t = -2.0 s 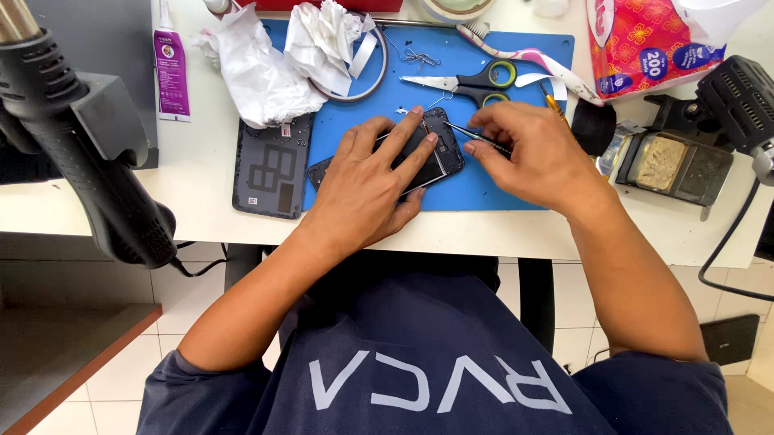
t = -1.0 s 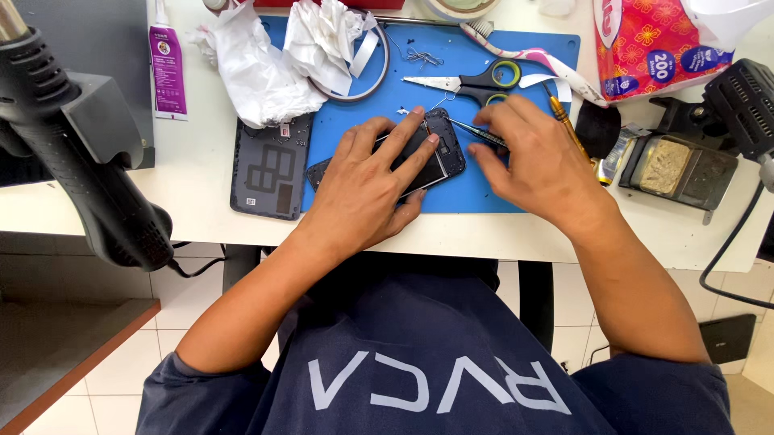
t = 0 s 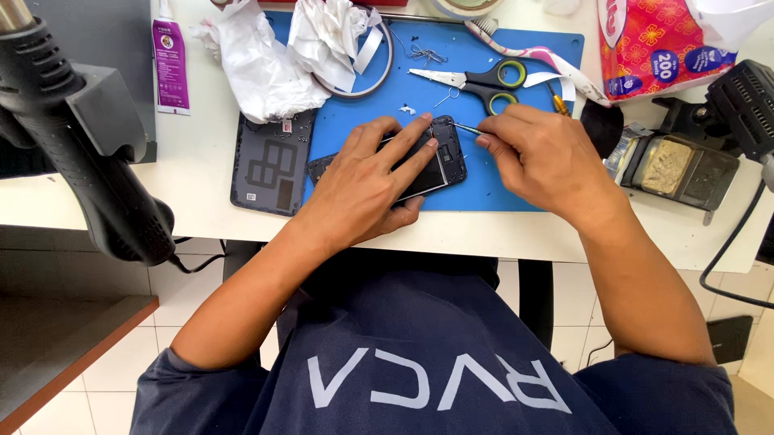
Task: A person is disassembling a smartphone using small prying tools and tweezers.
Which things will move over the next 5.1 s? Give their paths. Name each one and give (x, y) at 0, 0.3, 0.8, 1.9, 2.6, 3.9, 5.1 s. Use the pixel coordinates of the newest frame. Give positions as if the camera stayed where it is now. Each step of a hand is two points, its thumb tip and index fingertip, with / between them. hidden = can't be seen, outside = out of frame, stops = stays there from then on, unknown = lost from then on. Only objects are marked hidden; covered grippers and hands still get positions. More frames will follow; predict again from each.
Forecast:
metal tweezers with black grip: (495, 138) (504, 140) (510, 144) (508, 147) (506, 146) (502, 148) (492, 139)
left hand: (415, 197)/(434, 146) (418, 202)/(441, 155) (420, 205)/(449, 158) (411, 205)/(444, 169) (411, 205)/(445, 171) (411, 205)/(435, 165) (412, 201)/(432, 160)
right hand: (483, 134)/(480, 135) (492, 138)/(486, 134) (489, 151)/(491, 131) (483, 157)/(489, 137) (492, 146)/(486, 142) (484, 155)/(481, 143) (479, 137)/(481, 136)

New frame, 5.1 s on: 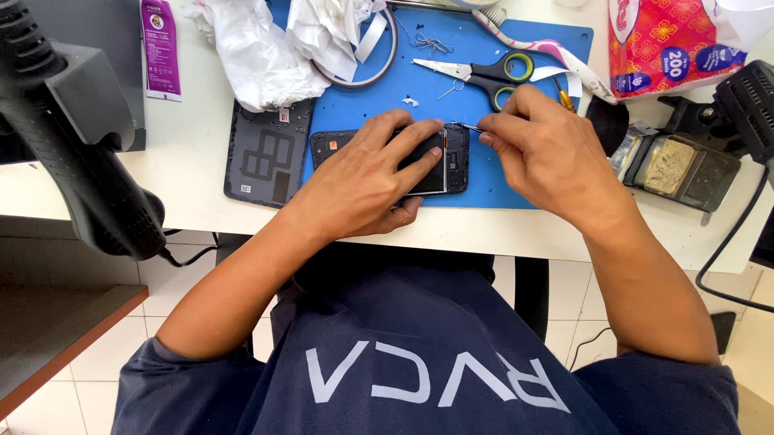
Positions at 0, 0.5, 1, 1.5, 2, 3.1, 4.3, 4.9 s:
metal tweezers with black grip: (497, 135) (491, 138) (489, 140) (485, 141) (483, 138) (483, 141) (482, 145) (497, 153)
left hand: (413, 197)/(435, 155) (415, 196)/(432, 154) (415, 196)/(432, 154) (415, 194)/(432, 154) (414, 194)/(431, 154) (415, 195)/(432, 153) (414, 194)/(425, 145) (423, 181)/(431, 124)
right hand: (484, 132)/(486, 131) (478, 131)/(477, 131) (477, 137)/(473, 131) (470, 149)/(474, 131) (478, 133)/(474, 131) (475, 135)/(473, 138) (476, 132)/(467, 147) (492, 135)/(479, 163)

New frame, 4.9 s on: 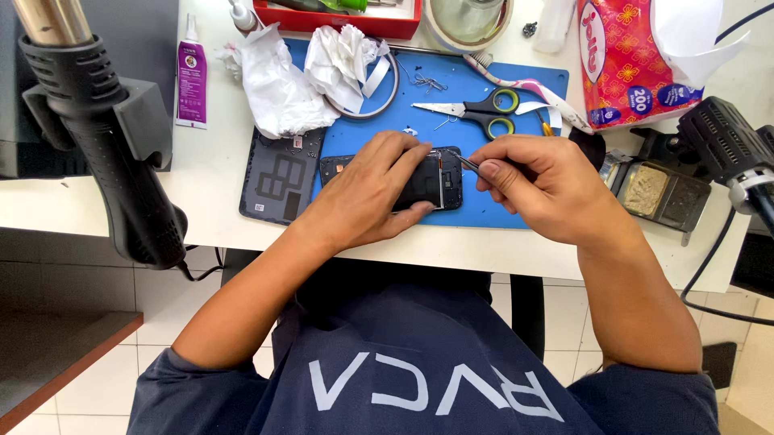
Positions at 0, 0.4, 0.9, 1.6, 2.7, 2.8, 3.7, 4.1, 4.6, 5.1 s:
metal tweezers with black grip: (487, 174) (487, 170) (491, 147) (463, 136) (415, 131) (414, 129) (429, 148) (426, 134) (431, 121) (431, 130)
black and green scissors: (470, 110) (470, 110) (470, 110) (470, 110) (475, 104) (483, 95) (522, 85) (535, 84) (496, 100) (483, 108)
left hand: (423, 201)/(429, 150) (426, 152)/(425, 150) (419, 126)/(425, 138) (439, 103)/(443, 111) (427, 124)/(440, 117) (438, 129)/(440, 117) (465, 140)/(470, 133) (440, 129)/(463, 117) (434, 111)/(449, 106) (421, 99)/(440, 113)
right hand: (483, 159)/(472, 183) (485, 156)/(472, 172) (490, 128)/(476, 136) (464, 125)/(453, 125) (502, 117)/(492, 93) (506, 114)/(504, 78) (623, 69)/(590, 48) (532, 73)/(508, 65) (476, 94)/(477, 91) (467, 97)/(466, 110)

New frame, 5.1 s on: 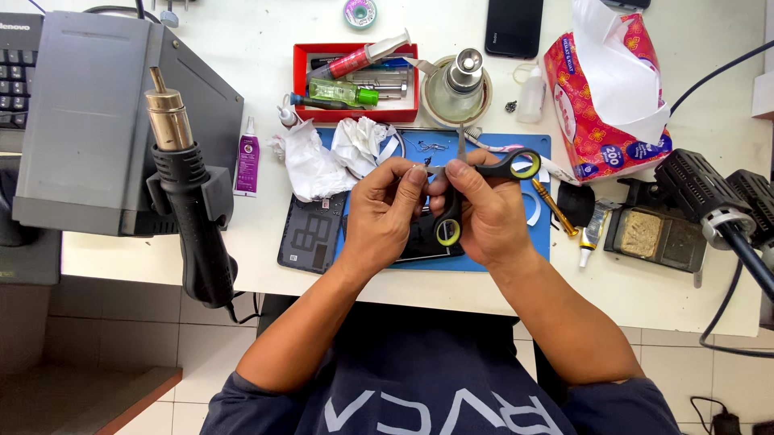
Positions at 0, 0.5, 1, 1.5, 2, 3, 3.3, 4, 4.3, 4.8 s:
metal tweezers with black grip: (424, 191) (421, 192) (431, 192) (425, 187) (396, 189) (396, 195) (434, 187) (510, 207) (495, 217) (488, 234)
black and green scissors: (466, 173) (463, 175) (474, 177) (512, 153) (449, 175) (432, 156) stops
left hand: (414, 169)/(431, 178) (422, 167)/(437, 177) (436, 165)/(451, 180) (419, 168)/(445, 173) (397, 156)/(411, 159) (381, 152)/(395, 153) (413, 158)/(425, 157) (438, 208)/(424, 189) (450, 260)/(453, 215) (450, 247)/(444, 209)
right hand: (452, 165)/(452, 175) (450, 165)/(448, 176) (464, 166)/(458, 179) (499, 142)/(498, 157) (436, 161)/(440, 165) (431, 173)/(428, 157) (430, 206)/(441, 159) (496, 214)/(496, 207) (489, 216)/(489, 213) (481, 231)/(481, 232)

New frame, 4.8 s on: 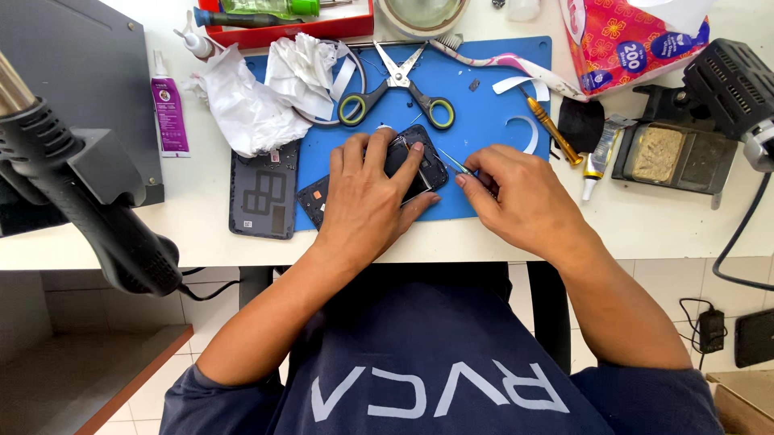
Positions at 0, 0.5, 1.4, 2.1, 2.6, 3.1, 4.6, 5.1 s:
black opened smartphone: (374, 181) (373, 181) (374, 181) (377, 178) (381, 180) (379, 179) (398, 182) (394, 185)
metal tweezers with black grip: (474, 175) (470, 179) (471, 151) (473, 147) (473, 142) (470, 146) (494, 150) (479, 155)
left hand: (431, 195)/(419, 150) (432, 195)/(419, 150) (437, 188)/(415, 138) (424, 129)/(418, 137) (405, 123)/(393, 148) (415, 206)/(362, 145) (398, 213)/(400, 141) (404, 227)/(404, 149)
right hand: (466, 174)/(466, 173) (458, 175)/(462, 177) (463, 145)/(467, 149) (467, 141)/(467, 147) (470, 139)/(468, 145) (464, 151)/(464, 147) (473, 164)/(466, 139) (455, 161)/(456, 150)

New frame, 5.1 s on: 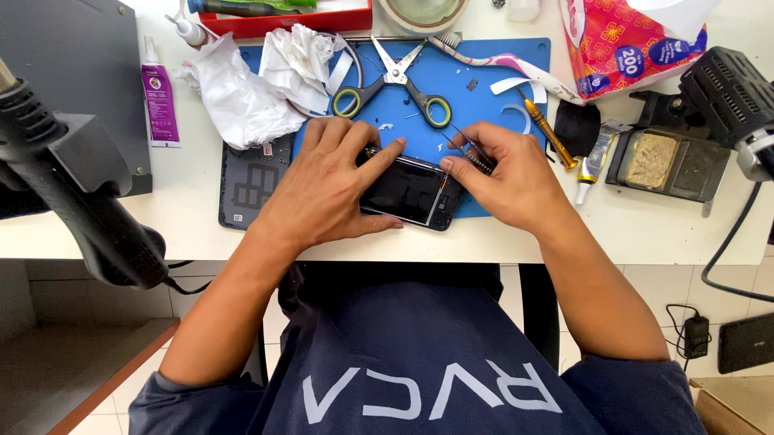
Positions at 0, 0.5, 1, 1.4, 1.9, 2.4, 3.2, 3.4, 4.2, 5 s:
metal tweezers with black grip: (475, 155) (470, 170) (468, 168) (466, 167) (467, 168) (469, 171) (460, 168) (450, 163) (464, 166) (436, 161)
left hand: (397, 225)/(400, 146) (396, 220)/(395, 145) (396, 221)/(394, 137) (399, 222)/(395, 147) (399, 221)/(397, 150) (400, 222)/(407, 149) (399, 226)/(385, 129) (400, 224)/(382, 124) (397, 226)/(385, 132) (396, 228)/(378, 161)
right hand: (451, 159)/(452, 148) (459, 171)/(463, 164) (456, 170)/(461, 167) (454, 167)/(457, 164) (454, 168)/(458, 165) (454, 170)/(460, 169) (445, 167)/(460, 168) (434, 161)/(443, 164) (450, 165)/(457, 164) (423, 158)/(432, 161)

